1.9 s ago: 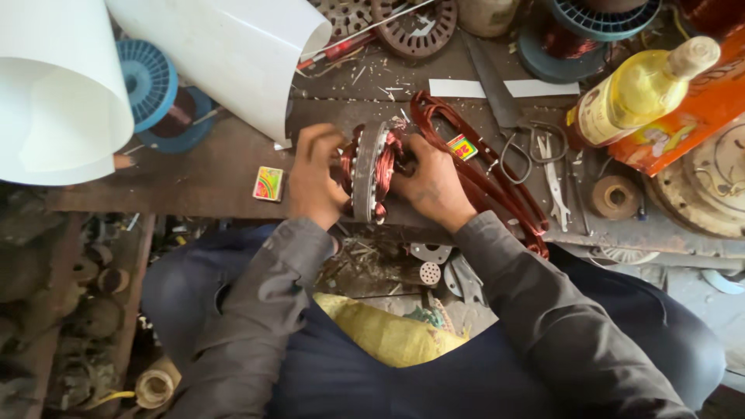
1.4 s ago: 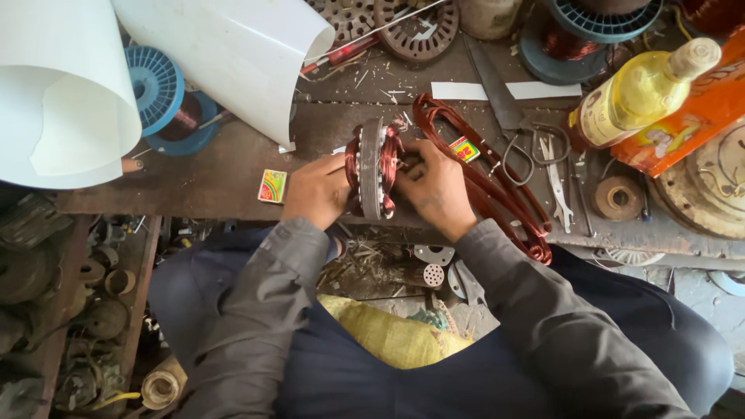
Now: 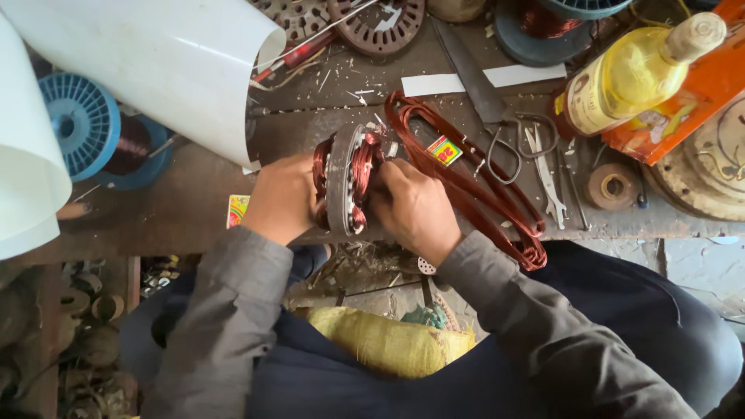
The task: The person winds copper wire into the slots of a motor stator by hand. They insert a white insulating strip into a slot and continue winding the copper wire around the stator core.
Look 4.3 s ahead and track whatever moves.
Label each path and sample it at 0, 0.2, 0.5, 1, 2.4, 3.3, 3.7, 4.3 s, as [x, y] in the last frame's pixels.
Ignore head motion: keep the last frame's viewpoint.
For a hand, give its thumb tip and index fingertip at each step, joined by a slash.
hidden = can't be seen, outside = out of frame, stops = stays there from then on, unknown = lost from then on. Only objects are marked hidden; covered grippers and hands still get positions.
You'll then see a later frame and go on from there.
motor stator with copper windings: [347, 179] [353, 185] [354, 194] [363, 195] [372, 200] [378, 199] [383, 203] [389, 201]
left hand: [334, 193]/[329, 170] [340, 199]/[339, 176] [342, 201]/[345, 185] [359, 195]/[355, 165] [373, 211]/[362, 192] [376, 206]/[364, 177] [374, 204]/[369, 192] [369, 196]/[365, 168]
right hand: [375, 194]/[383, 183] [380, 202]/[389, 184] [390, 212]/[390, 191] [398, 249]/[375, 217] [414, 253]/[402, 204] [426, 256]/[410, 207] [426, 257]/[412, 212] [429, 255]/[413, 214]

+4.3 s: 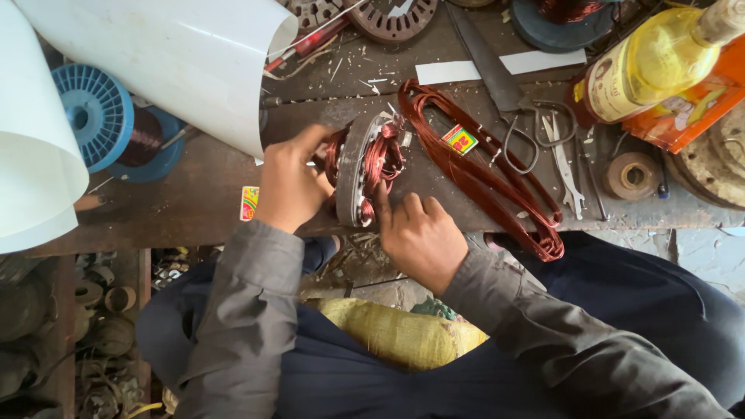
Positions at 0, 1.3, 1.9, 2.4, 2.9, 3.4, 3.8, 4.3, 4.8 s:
left hand: [342, 164]/[336, 136] [381, 219]/[358, 177] [382, 220]/[362, 178] [384, 227]/[373, 179] [339, 209]/[344, 186] [354, 184]/[349, 135] [361, 178]/[351, 143] [373, 175]/[356, 136] [365, 167]/[352, 138]
right hand: [403, 221]/[386, 181] [412, 193]/[398, 168] [399, 182]/[399, 172] [399, 178]/[405, 172] [390, 175]/[399, 159] [394, 180]/[399, 160] [399, 171]/[391, 152] [393, 167]/[410, 155] [402, 166]/[415, 158]

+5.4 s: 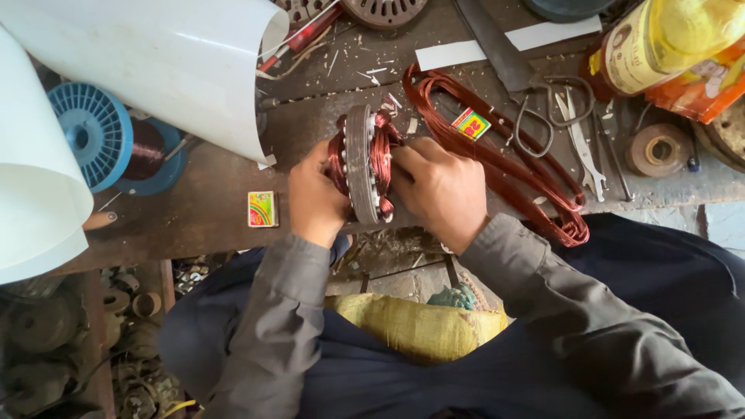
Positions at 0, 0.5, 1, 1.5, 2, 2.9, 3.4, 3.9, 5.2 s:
left hand: [366, 177]/[353, 143] [367, 184]/[356, 145] [364, 182]/[355, 141] [371, 184]/[356, 138] [375, 188]/[365, 152] [355, 161]/[358, 145] [366, 169]/[354, 135] stops
right hand: [392, 174]/[398, 161] [401, 179]/[398, 157] [395, 172]/[401, 155] [393, 173]/[392, 152] [423, 178]/[401, 161] [409, 191]/[403, 169] [418, 171]/[421, 160] [398, 169]/[408, 163] [401, 165]/[412, 163]

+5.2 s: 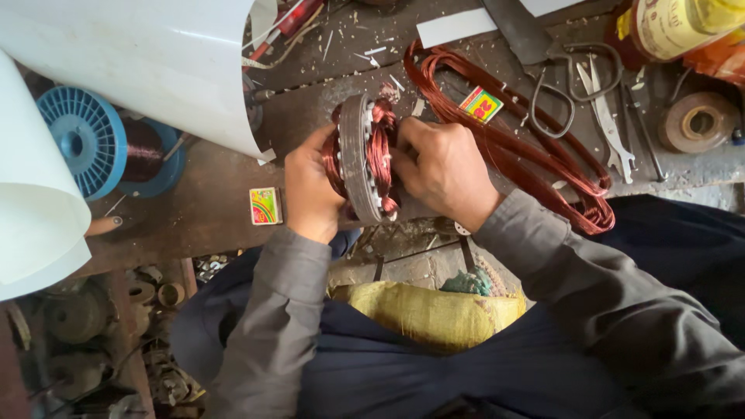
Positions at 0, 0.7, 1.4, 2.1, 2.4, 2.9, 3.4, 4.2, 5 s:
motor stator with copper windings: [360, 158] [364, 155] [359, 154] [374, 158] [374, 161] [371, 158] [382, 158] [379, 143] [382, 149]
left hand: [366, 160]/[354, 129] [381, 173]/[352, 130] [355, 149]/[335, 123] [378, 164]/[345, 153] [377, 167]/[348, 155] [372, 160]/[359, 137] [379, 154]/[359, 139] [364, 157]/[362, 130] [377, 176]/[373, 139]
right hand: [397, 152]/[408, 149] [397, 146]/[410, 128] [396, 151]/[407, 126] [412, 153]/[409, 127] [408, 160]/[413, 127] [403, 154]/[412, 120] [411, 154]/[417, 116] [412, 151]/[422, 131] [424, 168]/[421, 133]

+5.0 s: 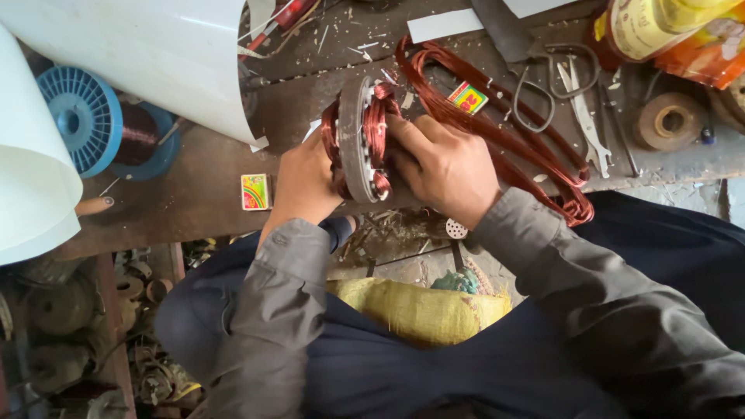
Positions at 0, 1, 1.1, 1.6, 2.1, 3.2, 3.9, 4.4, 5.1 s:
motor stator with copper windings: [359, 139] [355, 135] [350, 133] [354, 132] [364, 135] [353, 135] [356, 148] [361, 152] [364, 156]
left hand: [355, 167]/[352, 130] [342, 160]/[348, 134] [345, 160]/[345, 140] [357, 156]/[356, 136] [352, 160]/[359, 133] [356, 166]/[349, 117] [363, 160]/[347, 125] [367, 158]/[358, 120] [365, 150]/[352, 122]
right hand: [398, 157]/[394, 121] [397, 143]/[393, 129] [419, 143]/[396, 135] [406, 164]/[386, 144] [399, 157]/[404, 145] [411, 177]/[386, 144] [413, 175]/[392, 153] [396, 157]/[409, 152] [394, 150]/[402, 134]

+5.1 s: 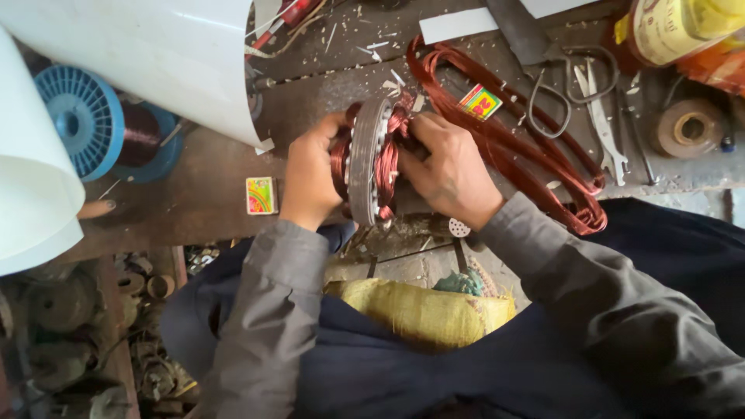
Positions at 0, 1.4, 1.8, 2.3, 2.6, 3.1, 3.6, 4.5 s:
white insulating strip: [518, 12] [518, 12] [518, 12] [535, 12] outside outside outside outside
left hand: [370, 152]/[357, 124] [377, 150]/[376, 111] [381, 152]/[363, 79] [329, 112]/[321, 65] [296, 95]/[273, 60] [405, 60]/outside [415, 32]/outside [373, 32]/outside
right hand: [399, 153]/[408, 137] [568, 52]/[574, 27] [565, 40]/[547, 4] [573, 18]/[578, 18] [565, 4]/[578, 3] [668, 11]/outside [627, 22]/[603, 12] [565, 85]/[570, 11]

